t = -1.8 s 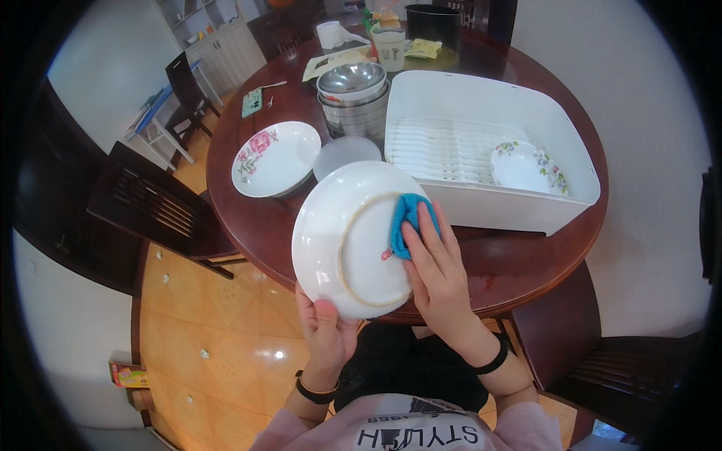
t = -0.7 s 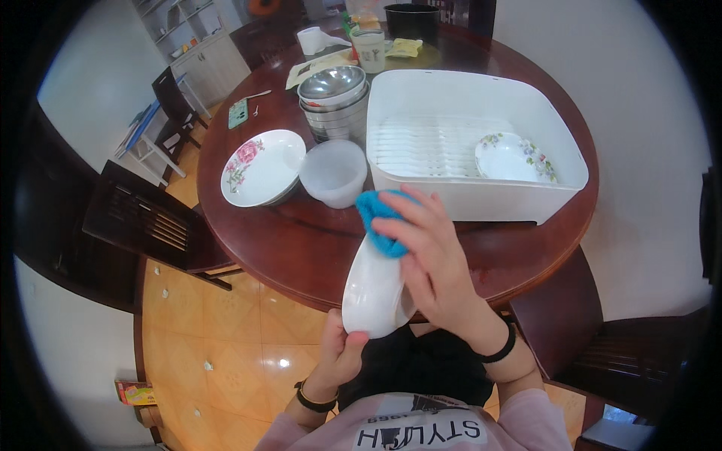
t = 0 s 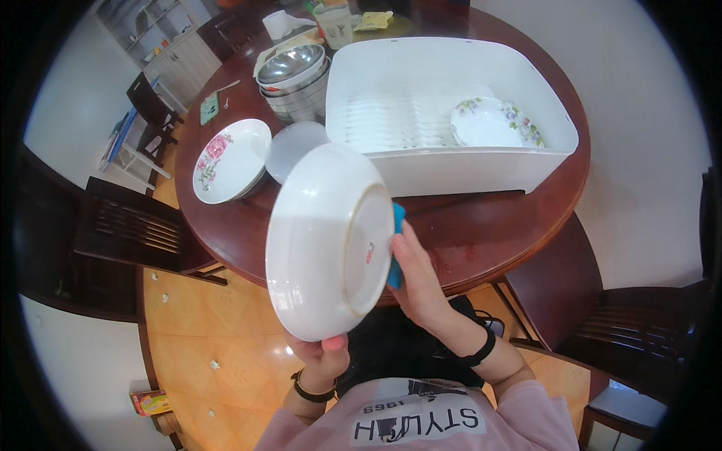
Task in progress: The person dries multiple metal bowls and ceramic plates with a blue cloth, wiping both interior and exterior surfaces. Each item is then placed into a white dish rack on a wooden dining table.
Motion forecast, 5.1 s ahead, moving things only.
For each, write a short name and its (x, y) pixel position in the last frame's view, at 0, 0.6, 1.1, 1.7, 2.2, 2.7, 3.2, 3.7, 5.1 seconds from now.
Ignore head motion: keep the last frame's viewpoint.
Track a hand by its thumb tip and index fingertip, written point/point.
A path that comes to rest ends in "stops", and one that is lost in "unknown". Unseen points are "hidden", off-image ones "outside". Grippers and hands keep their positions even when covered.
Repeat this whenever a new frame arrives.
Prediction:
white plate with cherry pattern: (331, 241) (402, 236) (220, 158) (229, 158) (232, 155) (229, 155) hidden hidden (230, 161)
white plate with floral rim: (496, 126) (496, 126) (496, 126) (496, 126) (496, 126) (496, 126) (496, 126) (495, 131) (318, 147)
blue cloth: (397, 242) (328, 282) (427, 239) (427, 239) (420, 242) (430, 227) (437, 233) (433, 238) (441, 228)
left hand: (340, 348)/(290, 291) (384, 308)/(378, 314) (231, 214)/(226, 204) (234, 187)/(232, 183) (231, 193)/(234, 182) (227, 195)/(230, 184) (437, 86)/(426, 93) (459, 147)/(441, 149) (259, 204)/(264, 162)
right hand: (396, 236)/(379, 212) (397, 264)/(366, 261) (436, 241)/(421, 232) (435, 241)/(426, 231) (425, 247)/(417, 230) (434, 236)/(427, 210) (442, 242)/(431, 216) (440, 244)/(429, 219) (448, 236)/(438, 215)

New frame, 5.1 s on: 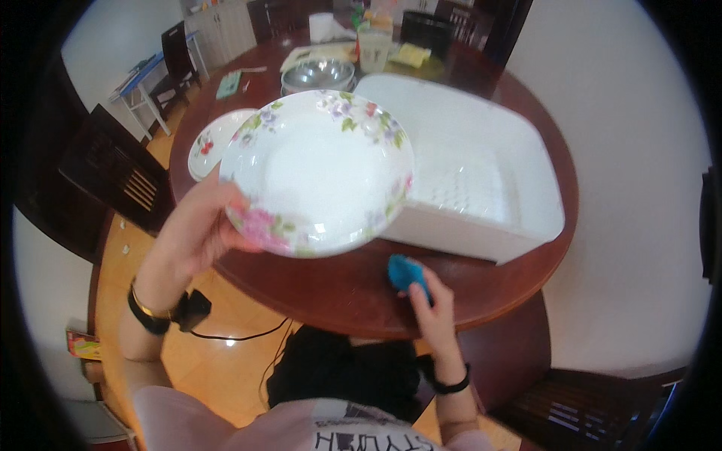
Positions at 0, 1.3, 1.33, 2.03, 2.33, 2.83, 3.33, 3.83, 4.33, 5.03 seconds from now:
white plate with floral rim: (317, 173) (350, 314) (349, 311) (341, 300) (344, 309) (333, 292) (339, 304) (337, 300) (338, 311) (323, 287)
blue cloth: (407, 275) (355, 277) (360, 275) (319, 323) (343, 273) (352, 322) (355, 273) (325, 348) (314, 326) (353, 323)
left hand: (245, 205)/(262, 163) (305, 336)/(308, 290) (304, 334)/(307, 288) (298, 317)/(299, 282) (302, 322)/(305, 289) (295, 314)/(291, 278) (300, 321)/(299, 285) (295, 315)/(297, 282) (294, 317)/(300, 287) (281, 310)/(277, 273)
right hand: (412, 285)/(408, 263) (361, 317)/(346, 283) (364, 316)/(351, 281) (336, 365)/(312, 334) (350, 315)/(338, 280) (362, 359)/(349, 326) (359, 318)/(351, 280) (352, 350)/(336, 318) (330, 365)/(306, 332) (355, 356)/(355, 325)

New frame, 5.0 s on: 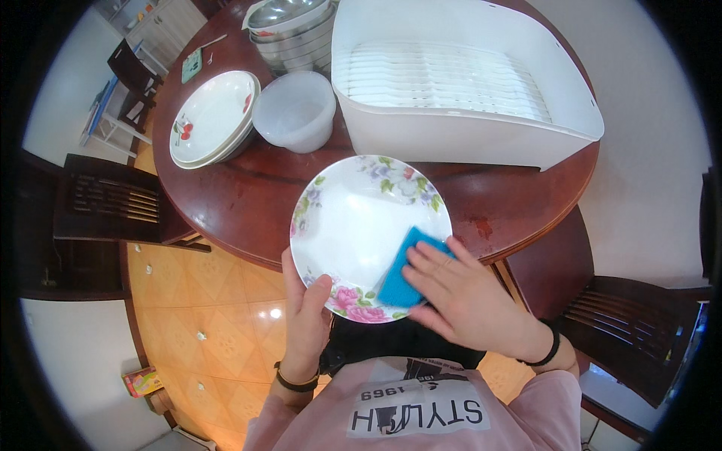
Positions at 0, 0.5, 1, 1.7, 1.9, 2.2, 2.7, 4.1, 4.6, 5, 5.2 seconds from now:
white plate with floral rim: (371, 238) (361, 221) (371, 193) (304, 183) (306, 191) (321, 208) (309, 199) (429, 221) (215, 113) (199, 111) (209, 113)
blue cloth: (411, 268) (372, 284) (457, 162) (404, 213) (343, 250) (356, 185) (353, 267) (350, 234) (431, 223) stops
left hand: (326, 277)/(309, 236) (267, 234)/(298, 206) (295, 218)/(307, 189) (249, 279)/(241, 223) (260, 293)/(247, 229) (276, 295)/(270, 245) (283, 298)/(262, 243) (372, 306)/(386, 308) (226, 195)/(221, 178) (209, 145)/(208, 138) (215, 153)/(219, 137)
right hand: (421, 306)/(413, 271) (396, 299)/(379, 282) (447, 194)/(418, 162) (375, 256)/(390, 201) (341, 300)/(319, 258) (356, 253)/(341, 188) (348, 304)/(327, 289) (422, 220)/(377, 216) (464, 197)/(422, 200) (459, 199)/(422, 199) (458, 202)/(427, 201)

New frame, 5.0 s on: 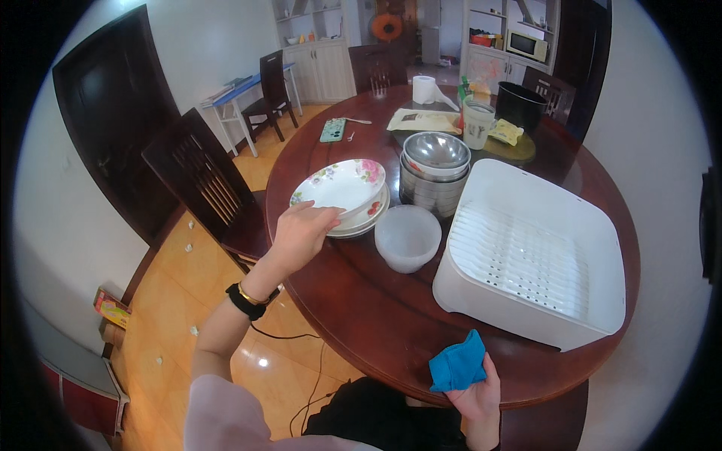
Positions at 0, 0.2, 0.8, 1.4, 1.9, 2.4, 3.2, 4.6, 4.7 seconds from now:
blue cloth: (458, 363) (458, 363) (456, 365) (449, 364) (449, 364) (435, 361) (432, 373) (463, 358) (468, 360)
left hand: (333, 221)/(335, 215) (331, 227)/(342, 220) (336, 232)/(339, 223) (397, 262)/(405, 249) (396, 276)/(395, 270) (393, 273)/(390, 270) (397, 274)/(389, 270) (437, 169)/(444, 154) (436, 174)/(442, 160)
right hand: (487, 353)/(460, 342) (485, 355)/(463, 345) (484, 356)/(461, 347) (478, 356)/(453, 343) (478, 357)/(453, 342) (461, 356)/(434, 348) (459, 358)/(428, 357) (497, 353)/(469, 344) (501, 355)/(473, 347)

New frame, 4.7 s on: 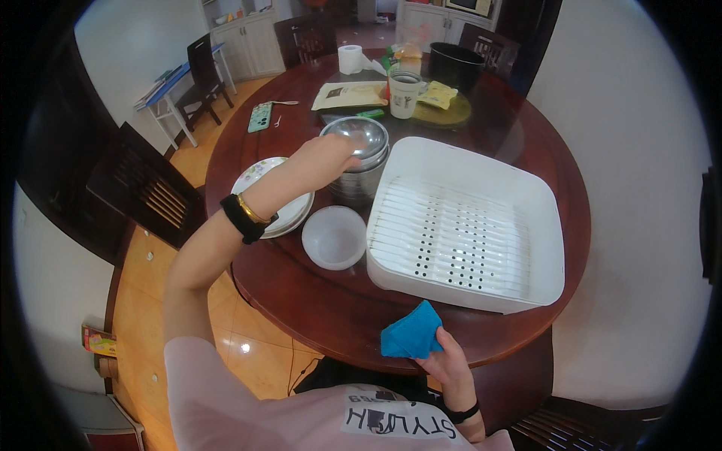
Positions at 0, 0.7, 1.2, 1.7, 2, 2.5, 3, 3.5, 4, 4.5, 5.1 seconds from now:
blue cloth: (411, 333) (481, 309) (384, 310) (445, 278) (432, 262) (398, 362) (415, 328) (409, 335) (409, 335) (414, 327) (417, 328)
small steel bowl: (357, 139) (367, 182) (420, 270) (412, 327) (427, 319) (421, 294) (451, 230) (462, 254) stops
white ceramic bowl with red flower: (364, 161) (364, 161) (364, 161) (364, 161) (364, 161) (364, 161) (364, 161) (364, 161) (364, 161) (352, 140) (352, 135)
left hand: (355, 163)/(360, 146) (335, 232)/(328, 210) (378, 330)/(372, 312) (379, 369)/(374, 365) (394, 357)/(388, 360) (388, 332)/(391, 335) (436, 261)/(437, 251) (446, 280)/(443, 274) (425, 206)/(426, 195) (355, 175)/(356, 163) (341, 145)/(339, 143)
right hand: (440, 327)/(415, 319) (495, 339)/(491, 297) (361, 335)/(348, 318) (464, 309)/(443, 267) (473, 294)/(426, 270) (447, 305)/(415, 300) (443, 317)/(418, 329) (430, 329)/(413, 336) (429, 329)/(412, 335) (435, 324)/(416, 317) (412, 337)/(416, 319)

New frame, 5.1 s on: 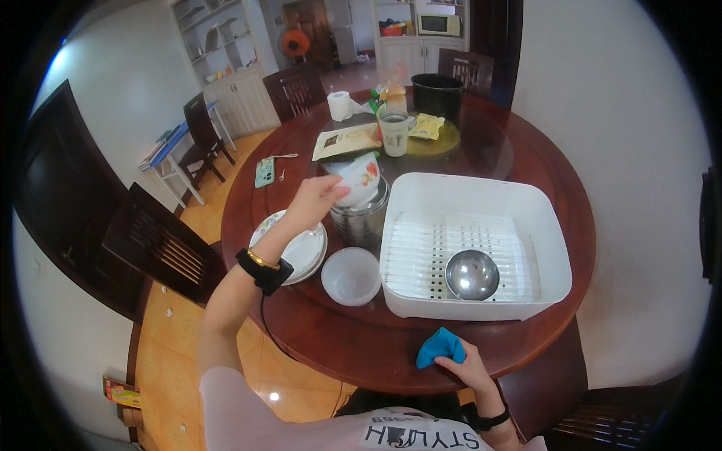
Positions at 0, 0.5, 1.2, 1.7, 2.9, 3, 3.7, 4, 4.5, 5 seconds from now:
blue cloth: (440, 348) (465, 327) (401, 382) (433, 338) (425, 349) (429, 344) (452, 345) (454, 326) (434, 360) (449, 344)
white ceramic bowl with red flower: (353, 180) (357, 287) (425, 339) (412, 365) (422, 317) (417, 319) (404, 325) (398, 324) (410, 309) (451, 213)
left hand: (345, 191)/(343, 189) (313, 313)/(332, 285) (384, 392)/(393, 377) (381, 396)/(393, 378) (403, 386)/(404, 378) (405, 386)/(404, 379) (371, 377)/(367, 318) (375, 380)/(368, 330) (381, 352)/(380, 342) (446, 237)/(443, 225)
right hand: (436, 358)/(438, 340) (465, 335)/(465, 313) (383, 397)/(369, 389) (463, 363)/(425, 326) (401, 386)/(390, 365) (407, 383)/(396, 358) (432, 378)/(438, 345) (432, 360)/(433, 328) (447, 359)/(431, 351) (454, 353)/(447, 340)

